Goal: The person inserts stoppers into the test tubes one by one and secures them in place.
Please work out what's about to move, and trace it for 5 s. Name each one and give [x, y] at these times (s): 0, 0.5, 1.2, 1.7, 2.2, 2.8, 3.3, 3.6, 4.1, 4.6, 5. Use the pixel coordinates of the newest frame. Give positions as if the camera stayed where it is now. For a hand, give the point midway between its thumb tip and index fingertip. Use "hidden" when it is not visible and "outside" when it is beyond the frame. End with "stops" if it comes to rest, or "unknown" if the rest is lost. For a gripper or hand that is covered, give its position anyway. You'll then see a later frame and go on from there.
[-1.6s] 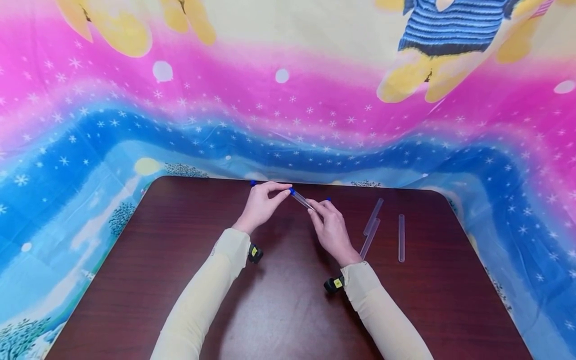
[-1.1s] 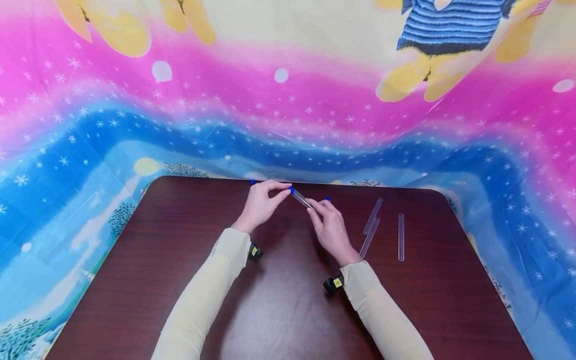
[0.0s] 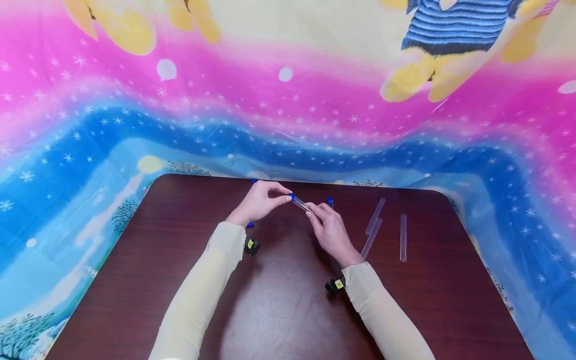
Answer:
clear test tube: [304, 206] [305, 206] [305, 207] [306, 208] [307, 204] [305, 205] [306, 204] [309, 204] [314, 205] [320, 205] [327, 205]
blue stopper: [292, 197] [292, 196] [293, 198] [296, 200] [298, 195] [294, 190] [295, 189] [299, 188] [305, 188] [313, 187] [322, 186]
left hand: [295, 197] [295, 197] [295, 199] [298, 200] [300, 194] [297, 189] [295, 187] [293, 187] [288, 188] [282, 188] [275, 191]
right hand: [308, 209] [308, 209] [306, 209] [306, 210] [308, 205] [307, 208] [309, 209] [312, 209] [316, 208] [323, 208] [330, 207]

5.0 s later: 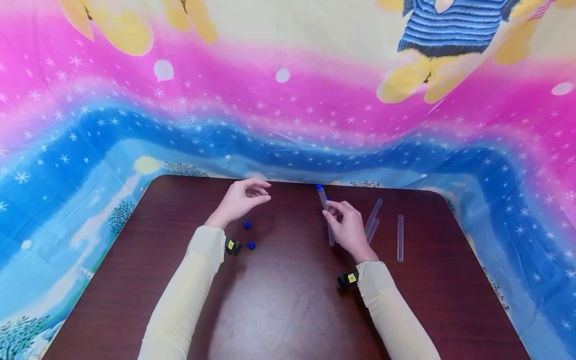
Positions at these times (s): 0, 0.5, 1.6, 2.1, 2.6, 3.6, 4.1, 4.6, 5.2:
clear test tube: [325, 205] [331, 205] [341, 210] [345, 211] [344, 214] [343, 223] stops
blue stopper: [320, 187] [328, 187] [337, 190] [341, 190] [342, 193] [341, 202] stops
left hand: [273, 192] [264, 200] [253, 223] [252, 225] [252, 226] [250, 226] [252, 227] [252, 222] [252, 219]
right hand: [327, 207] [334, 207] [342, 209] [346, 208] [345, 208] [345, 215] [345, 215] [350, 210] [365, 204]

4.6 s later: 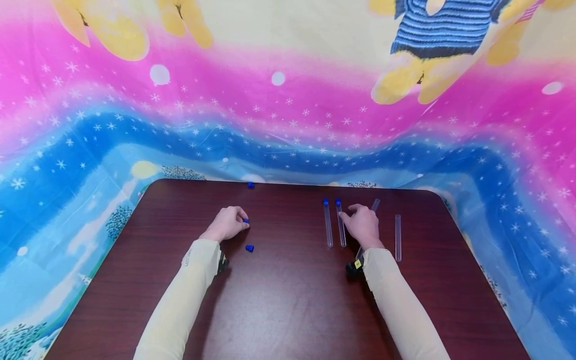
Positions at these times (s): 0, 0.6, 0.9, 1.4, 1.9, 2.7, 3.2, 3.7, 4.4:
left hand: [249, 224] [250, 222] [250, 222] [251, 222] [251, 222] [252, 221] [253, 222] [254, 221] [256, 214]
right hand: [348, 211] [362, 205] [367, 209] [369, 219] [369, 221] [368, 218] [366, 220] [367, 214] [366, 209]

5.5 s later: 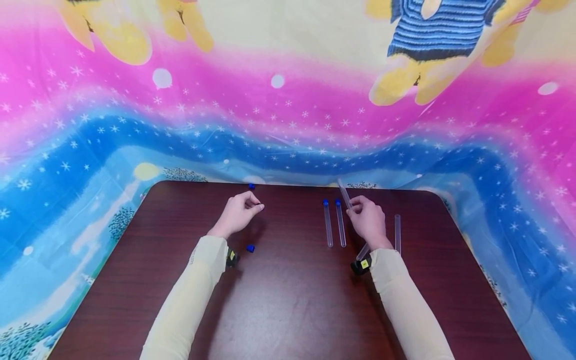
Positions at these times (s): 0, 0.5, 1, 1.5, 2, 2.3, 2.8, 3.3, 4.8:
clear test tube: [348, 201] [344, 202] [336, 203] [327, 205] [318, 210] [314, 211] [307, 213] [303, 213] [301, 213]
blue stopper: [261, 204] [266, 202] [268, 197] [272, 195] [278, 195] [281, 197] [284, 197] stops
left hand: [263, 207] [269, 203] [272, 198] [277, 196] [281, 194] [282, 194] [284, 194] [286, 196] [286, 201]
right hand: [352, 205] [349, 205] [340, 208] [334, 211] [327, 216] [321, 218] [314, 219] [311, 220] [307, 218]

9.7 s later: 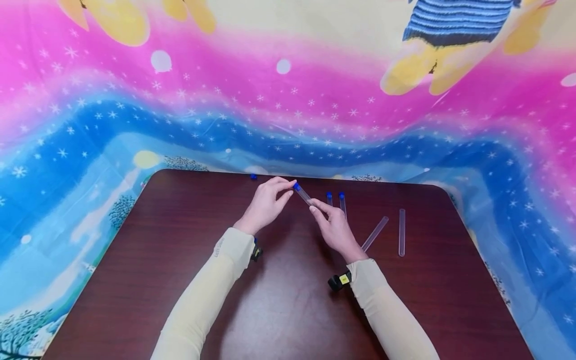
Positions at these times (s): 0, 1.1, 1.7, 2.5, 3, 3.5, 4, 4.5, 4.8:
clear test tube: [309, 200] [324, 198] [341, 196] [357, 199] [358, 203] [360, 209] [361, 212] stops
blue stopper: [296, 186] [315, 180] [336, 175] [353, 176] [357, 180] [357, 186] [358, 190] [355, 195] [356, 195]
left hand: [298, 186] [290, 185] [279, 187] [272, 200] [264, 225] [259, 241] [257, 243] [258, 237] [259, 235]
right hand: [311, 204] [327, 200] [343, 196] [358, 195] [360, 199] [361, 203] [362, 206] [360, 210] [360, 211]

